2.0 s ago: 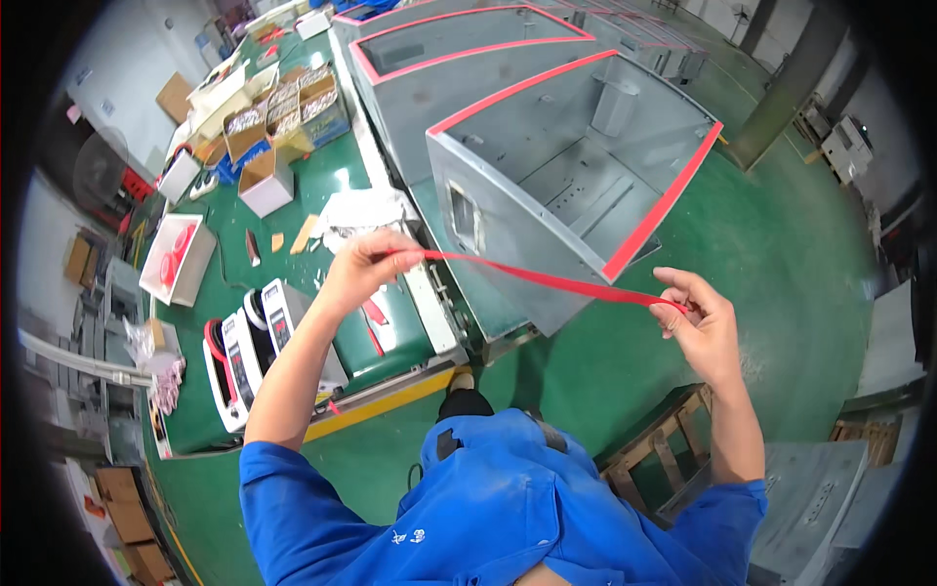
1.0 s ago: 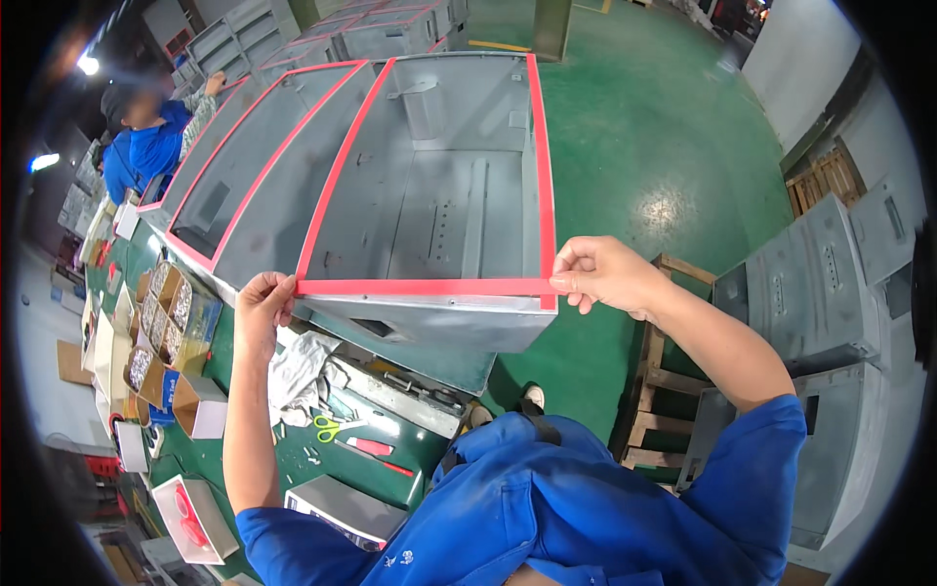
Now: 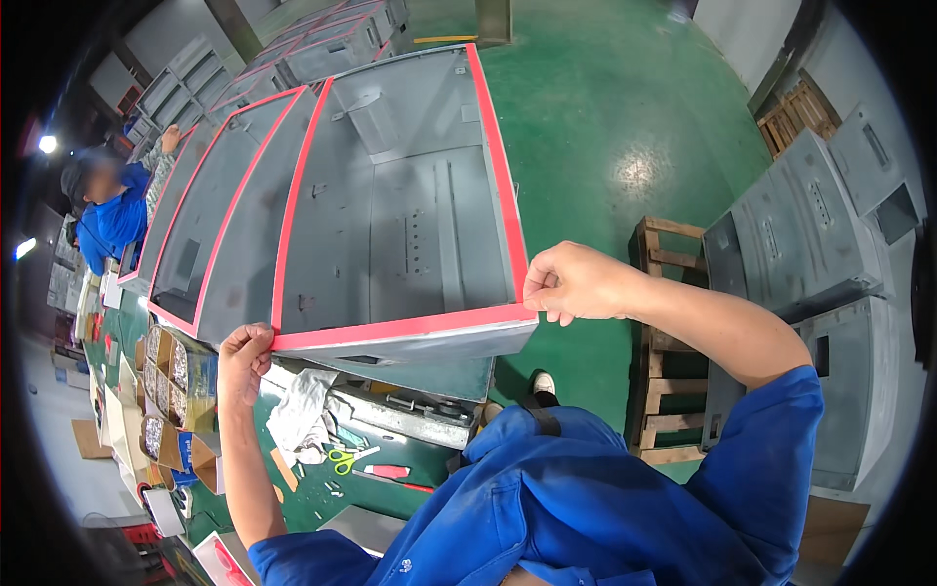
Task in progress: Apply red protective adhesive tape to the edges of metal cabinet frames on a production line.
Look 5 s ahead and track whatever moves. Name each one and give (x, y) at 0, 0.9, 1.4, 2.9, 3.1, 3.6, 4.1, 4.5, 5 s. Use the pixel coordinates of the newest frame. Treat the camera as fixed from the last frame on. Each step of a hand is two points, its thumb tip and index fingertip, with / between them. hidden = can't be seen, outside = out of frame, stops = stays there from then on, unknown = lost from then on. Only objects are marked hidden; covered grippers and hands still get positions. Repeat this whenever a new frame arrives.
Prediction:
left hand: (266, 334)/(265, 336) (263, 334)/(261, 338) (263, 334)/(262, 339) (268, 335)/(266, 337) (270, 336)/(271, 335) (281, 328)/(282, 328) stops
right hand: (528, 303)/(537, 304) (528, 305)/(535, 306) (529, 305)/(535, 304) (542, 294)/(538, 288) (541, 299)/(543, 290) (551, 295)/(559, 283) (552, 293)/(560, 281) (547, 298)/(536, 277) (547, 301)/(531, 293)

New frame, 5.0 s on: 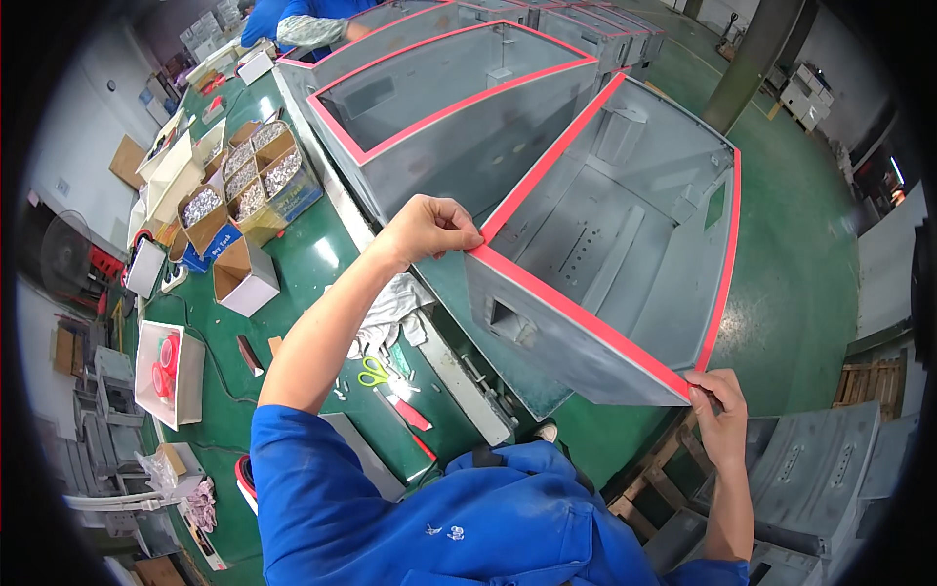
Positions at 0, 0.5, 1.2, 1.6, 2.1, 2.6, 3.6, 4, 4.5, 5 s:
left hand: (477, 242)/(471, 242) (475, 245)/(472, 245) (470, 252)/(479, 238) (479, 255)/(493, 239) (460, 246)/(465, 241) (457, 239)/(453, 238) (449, 229)/(447, 230) stops

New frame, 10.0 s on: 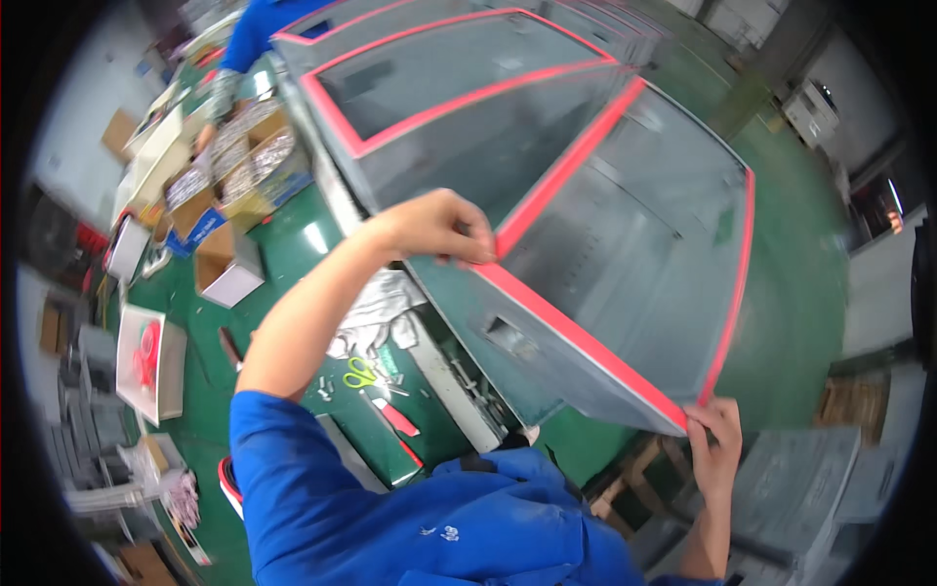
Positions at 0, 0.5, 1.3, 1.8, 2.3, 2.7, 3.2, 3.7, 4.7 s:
left hand: (489, 259)/(481, 259) (461, 251)/(453, 246) (455, 245)/(447, 241) (455, 245)/(447, 241) (453, 245)/(445, 241) (452, 247)/(446, 242) (453, 247)/(446, 242) (451, 247)/(445, 241) (441, 246)/(438, 244)

